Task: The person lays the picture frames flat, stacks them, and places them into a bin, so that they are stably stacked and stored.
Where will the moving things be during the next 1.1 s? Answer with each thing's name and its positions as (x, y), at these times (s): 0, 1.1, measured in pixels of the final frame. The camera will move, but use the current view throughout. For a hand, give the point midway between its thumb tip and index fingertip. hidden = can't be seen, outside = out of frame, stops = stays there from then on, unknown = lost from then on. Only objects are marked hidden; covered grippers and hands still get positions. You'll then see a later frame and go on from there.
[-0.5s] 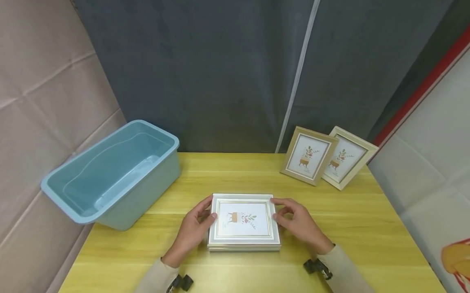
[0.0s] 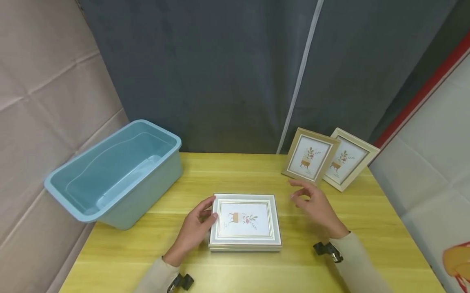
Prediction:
right hand: (290, 190) (342, 143)

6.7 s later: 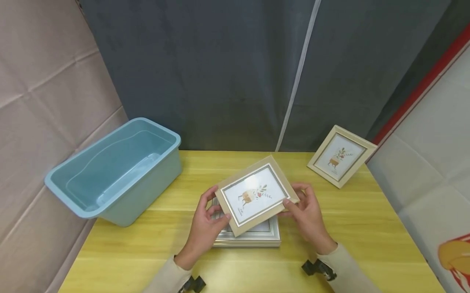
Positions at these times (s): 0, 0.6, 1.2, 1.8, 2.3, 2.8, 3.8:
tan wooden picture frame: (257, 196) (250, 205) (246, 209) stops
left hand: (223, 202) (215, 201) (213, 199) (214, 200) (214, 202) stops
right hand: (289, 195) (280, 198) (273, 204) (273, 206) (272, 208) (279, 203) (328, 171)

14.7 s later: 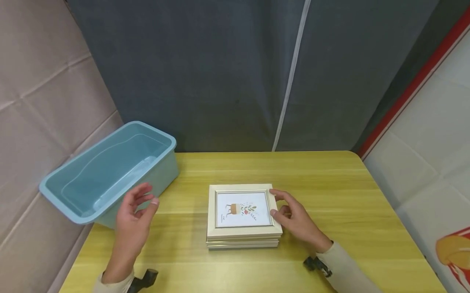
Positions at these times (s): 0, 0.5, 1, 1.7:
left hand: (150, 191) (99, 197) (75, 203) (70, 204)

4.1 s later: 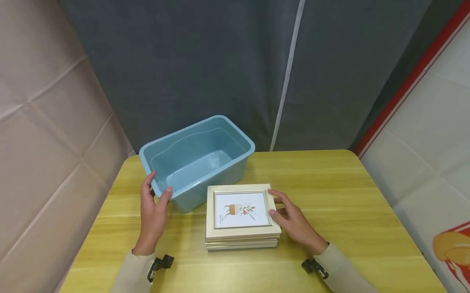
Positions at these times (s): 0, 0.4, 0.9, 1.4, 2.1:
left hand: (159, 180) (157, 186) (168, 208) (198, 212) (206, 209)

